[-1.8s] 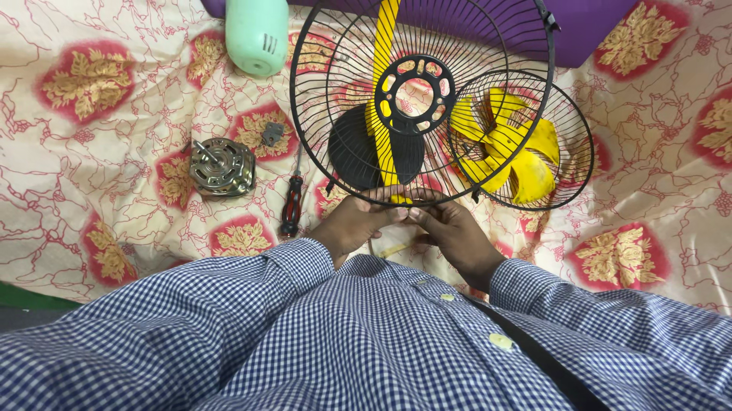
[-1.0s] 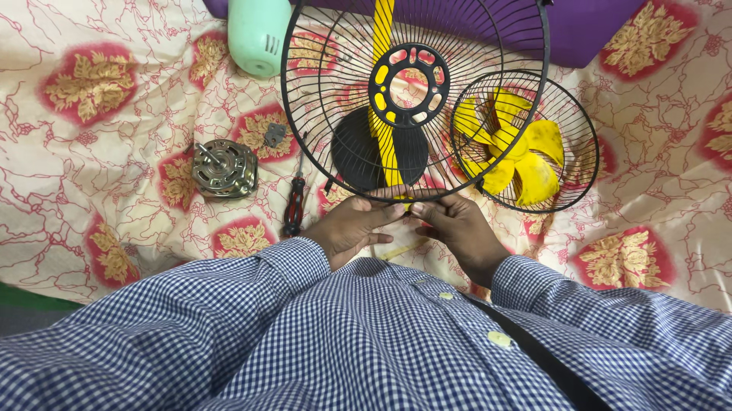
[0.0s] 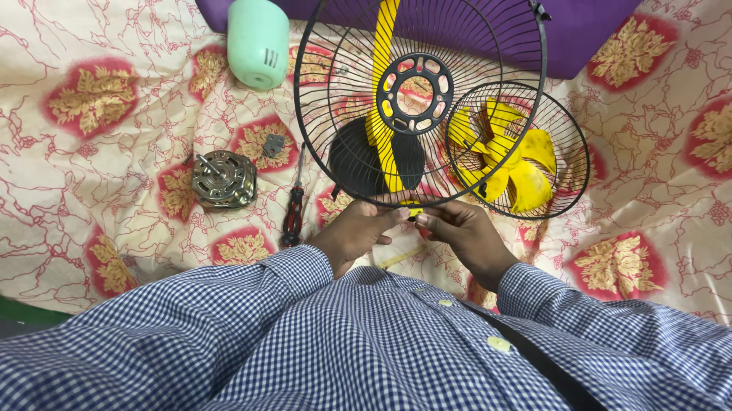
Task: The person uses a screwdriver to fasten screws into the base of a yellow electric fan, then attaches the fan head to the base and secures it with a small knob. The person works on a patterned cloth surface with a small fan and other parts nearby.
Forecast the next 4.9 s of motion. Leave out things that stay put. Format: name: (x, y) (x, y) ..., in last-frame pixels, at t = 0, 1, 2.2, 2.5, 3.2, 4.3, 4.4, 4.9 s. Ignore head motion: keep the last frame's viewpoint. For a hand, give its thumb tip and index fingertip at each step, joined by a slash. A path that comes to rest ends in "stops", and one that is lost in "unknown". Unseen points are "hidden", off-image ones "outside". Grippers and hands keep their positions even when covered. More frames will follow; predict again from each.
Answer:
large black wire fan guard: (416, 91) (414, 86) (415, 80) (417, 80) (412, 80) (413, 79) (413, 78) (408, 72)
right hand: (425, 220)/(414, 212) (429, 211)/(415, 209) (466, 230)/(465, 214) (466, 234)/(466, 223) (437, 214)/(441, 203) (429, 220)/(430, 210) (428, 220)/(430, 210) (439, 208)/(435, 203)

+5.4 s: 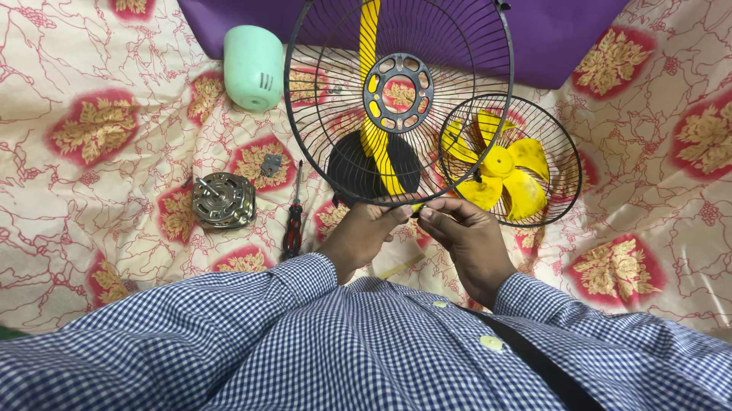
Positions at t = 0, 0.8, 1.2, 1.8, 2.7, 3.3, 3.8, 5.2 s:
large black wire fan guard: (398, 91) (404, 95) (412, 100) (401, 100) (386, 99) (408, 106) (406, 108) (419, 116)
red and black screwdriver: (295, 216) (295, 216) (295, 216) (295, 216) (295, 216) (306, 197) (305, 215) (361, 210)
left hand: (406, 209)/(417, 211) (403, 214)/(414, 213) (398, 215)/(410, 216) (394, 217)/(404, 222) (390, 232)/(399, 228) (336, 225)/(324, 209) (312, 237)/(293, 224) (395, 214)/(396, 217)
right hand: (434, 213)/(429, 207) (423, 219)/(409, 208) (420, 222)/(410, 218) (426, 213)/(416, 212) (411, 211)/(394, 197) (412, 214)/(397, 214) (414, 216)/(399, 216) (408, 217)/(398, 226)

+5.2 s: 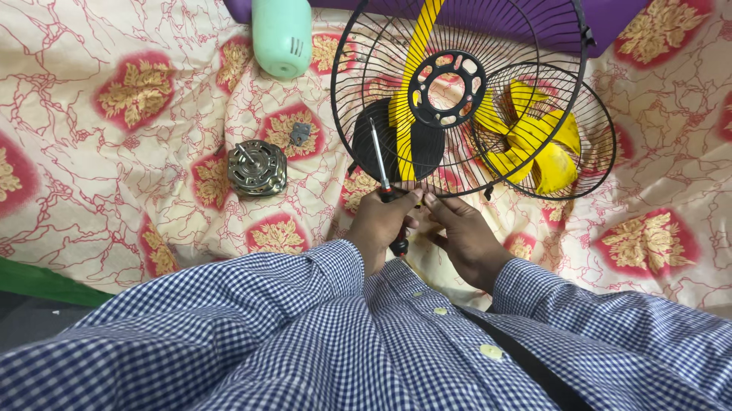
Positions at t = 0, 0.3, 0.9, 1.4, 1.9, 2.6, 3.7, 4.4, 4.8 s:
red and black screwdriver: (387, 192) (386, 191) (386, 191) (404, 171) (444, 152) (494, 232) (496, 244) stops
left hand: (419, 194)/(420, 196) (423, 201)/(422, 201) (414, 203)/(420, 200) (418, 199)/(422, 198) (434, 199)/(429, 200) (444, 200)/(446, 197) stops
right hand: (432, 196)/(421, 205) (435, 199)/(428, 203) (402, 202)/(411, 201) (397, 183)/(410, 180) (442, 154)/(436, 154) (490, 246)/(497, 228) (494, 261)/(502, 247) (492, 258)/(500, 246) (491, 261)/(495, 262)

